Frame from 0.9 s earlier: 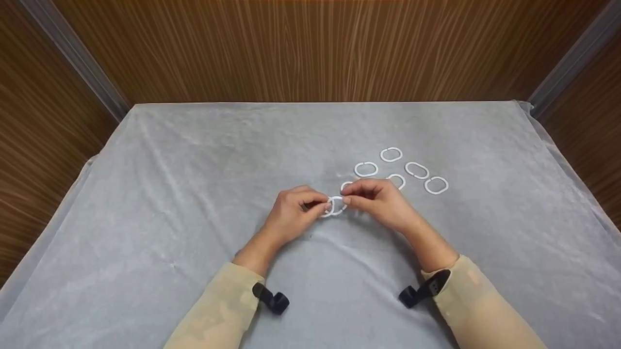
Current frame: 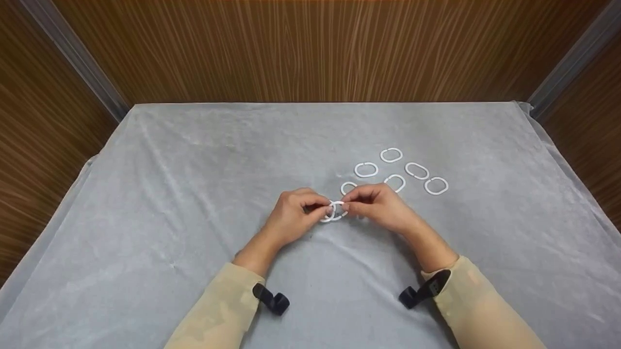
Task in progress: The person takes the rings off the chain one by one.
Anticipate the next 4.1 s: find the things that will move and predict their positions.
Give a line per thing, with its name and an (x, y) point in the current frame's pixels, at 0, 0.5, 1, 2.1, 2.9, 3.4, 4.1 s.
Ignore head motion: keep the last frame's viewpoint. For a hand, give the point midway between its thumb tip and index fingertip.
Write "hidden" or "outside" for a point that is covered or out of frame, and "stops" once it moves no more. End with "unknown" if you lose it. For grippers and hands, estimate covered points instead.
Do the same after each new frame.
white plastic C-ring: (337, 210) (340, 204) (343, 197) (343, 195) (341, 190) stops
right hand: (348, 204) (353, 197) (357, 192) stops

